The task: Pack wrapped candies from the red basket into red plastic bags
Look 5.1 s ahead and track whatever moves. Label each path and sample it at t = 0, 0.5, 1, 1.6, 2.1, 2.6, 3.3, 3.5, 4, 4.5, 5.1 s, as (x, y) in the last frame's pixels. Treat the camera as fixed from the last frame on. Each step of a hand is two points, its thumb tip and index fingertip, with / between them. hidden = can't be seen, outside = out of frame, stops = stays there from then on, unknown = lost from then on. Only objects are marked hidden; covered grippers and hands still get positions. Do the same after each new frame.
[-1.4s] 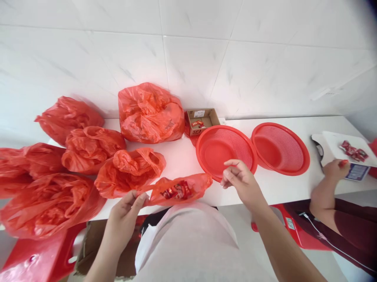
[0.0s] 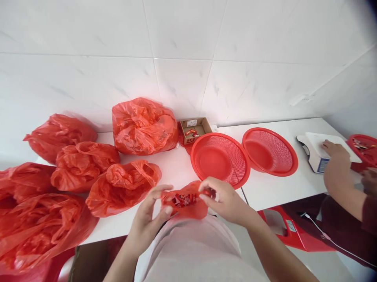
red plastic bag: (186, 201) (180, 206) (175, 189) (177, 199) (176, 199) (183, 191) (192, 193) (193, 197) (191, 186) (187, 196) (185, 200)
red plastic basket: (220, 161) (220, 161) (220, 161) (220, 161) (237, 157) (242, 156) stops
left hand: (170, 206)/(171, 200) (178, 194)/(182, 206) (171, 189)/(177, 198) (167, 188)/(174, 197) (163, 189)/(169, 201) (176, 191)/(173, 179) (164, 198)/(167, 205) (170, 207)/(171, 219) (165, 202)/(169, 208) (190, 210)/(191, 194) (180, 194)/(188, 199)
right hand: (203, 196)/(201, 196) (186, 202)/(180, 197) (182, 195)/(181, 196) (178, 200)/(176, 186) (223, 179)/(217, 173) (196, 179)/(191, 181) (219, 181)/(216, 174) (220, 185)/(216, 173) (218, 182)/(215, 172) (195, 197)/(189, 199) (198, 212)/(197, 215)

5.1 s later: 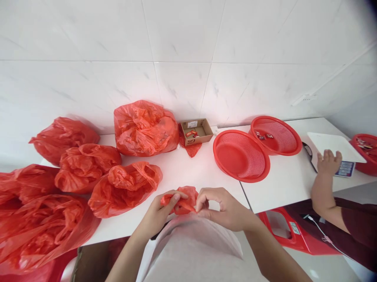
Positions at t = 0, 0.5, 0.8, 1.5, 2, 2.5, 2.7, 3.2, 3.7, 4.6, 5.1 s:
red plastic bag: (185, 201) (183, 208) (186, 204) (185, 207) (191, 216) (182, 203) (183, 195) (185, 206) (185, 210) (161, 219) (123, 272)
left hand: (180, 194)/(188, 199) (172, 200)/(181, 197) (175, 200)/(184, 186) (166, 203)/(180, 198) (188, 203)/(190, 209) (186, 198)/(190, 196) (186, 202)/(187, 200) (183, 204)/(181, 205) (179, 203)/(183, 197) (156, 237)/(158, 237) outside
right hand: (197, 212)/(197, 215) (184, 193)/(173, 188) (189, 190)/(189, 196) (203, 174)/(201, 180) (184, 196)/(176, 190) (191, 197)/(187, 195) (194, 199)/(191, 196) (188, 202)/(187, 197) (186, 197)/(184, 200) (176, 206)/(173, 208) (175, 212)/(177, 216)

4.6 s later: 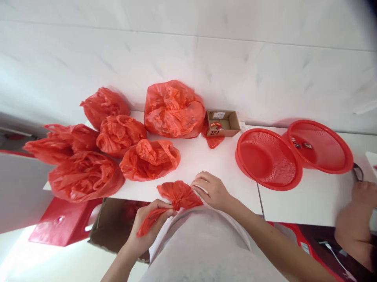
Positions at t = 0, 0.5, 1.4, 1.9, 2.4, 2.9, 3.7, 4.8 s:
red plastic bag: (180, 196) (138, 229) (104, 225) hidden hidden hidden hidden hidden
red plastic bag: (150, 151) (150, 151) (150, 151) (150, 151) (146, 151) (162, 164) (198, 161) (207, 171)
left hand: (173, 210)/(174, 211) (141, 248)/(142, 255) unknown
right hand: (193, 188)/(190, 189) (189, 194)/(189, 199) (191, 193)/(192, 198) (205, 186)/(204, 190) (217, 184)/(212, 183) (191, 173)/(187, 166) (227, 167)/(220, 170) unknown

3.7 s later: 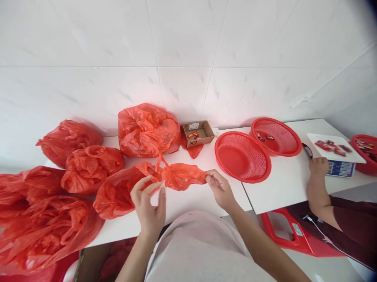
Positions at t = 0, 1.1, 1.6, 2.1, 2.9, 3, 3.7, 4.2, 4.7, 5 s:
red plastic bag: (181, 176) (194, 182) (196, 201) (198, 198) (202, 193) (198, 193) (196, 188) (182, 196) (177, 203) (187, 195)
red plastic basket: (276, 137) (276, 137) (276, 137) (276, 137) (276, 137) (276, 137) (285, 135) (224, 152) (213, 173) (232, 166)
left hand: (164, 188)/(162, 183) (166, 192)/(172, 178) (170, 200)/(175, 191) (171, 186)/(169, 179) (180, 185)/(179, 189) (178, 184)/(176, 188) (179, 181)/(175, 184) (157, 190)/(155, 192) (159, 199)/(152, 211) (168, 194)/(164, 204)

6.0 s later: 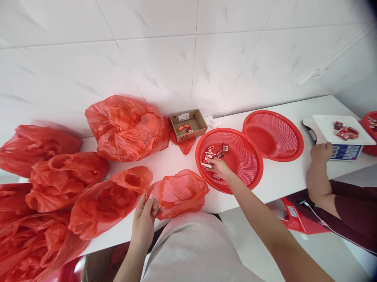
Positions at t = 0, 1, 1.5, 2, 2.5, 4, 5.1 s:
long red wrapped candy: (208, 164) (170, 201) stops
red candy with white label: (217, 176) (213, 174) (189, 184) (182, 198) stops
red candy with round mark: (227, 179) (227, 179) (227, 179) (219, 177) (213, 176) (177, 192) (177, 192)
left hand: (155, 195)/(150, 206) (153, 203)/(157, 217) (153, 199)/(158, 213) (152, 199)/(158, 212) (153, 200)/(160, 213) (151, 199)/(156, 212) (151, 197)/(156, 209)
right hand: (208, 160)/(205, 159) (211, 171)/(211, 169) (189, 179)/(183, 178) (214, 171)/(213, 166) (217, 174)/(218, 171) (216, 161)/(214, 156) (207, 156)/(207, 147)

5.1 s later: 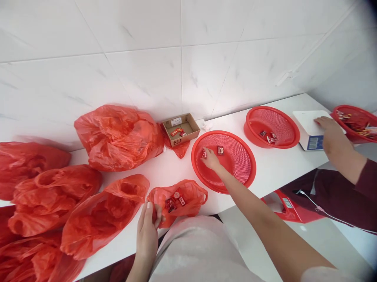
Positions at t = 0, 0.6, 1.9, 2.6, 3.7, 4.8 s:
red plastic bag: (177, 202) (177, 201) (176, 203) (170, 215) (150, 238) (163, 248)
red and white patterned candy: (204, 154) (203, 162) hidden hidden hidden hidden
square dark red wrapped candy: (220, 150) (220, 150) (198, 167) hidden hidden hidden
left hand: (150, 202)/(156, 215) (152, 201)/(158, 214) (151, 204)/(156, 216) (145, 230)/(147, 227) (98, 266)/(106, 254) (163, 231)/(170, 243)
right hand: (203, 157)/(202, 148) (209, 158)/(206, 163) (201, 167)/(199, 162) (209, 198)/(209, 194) (192, 213)/(191, 209) (175, 251)/(174, 247)

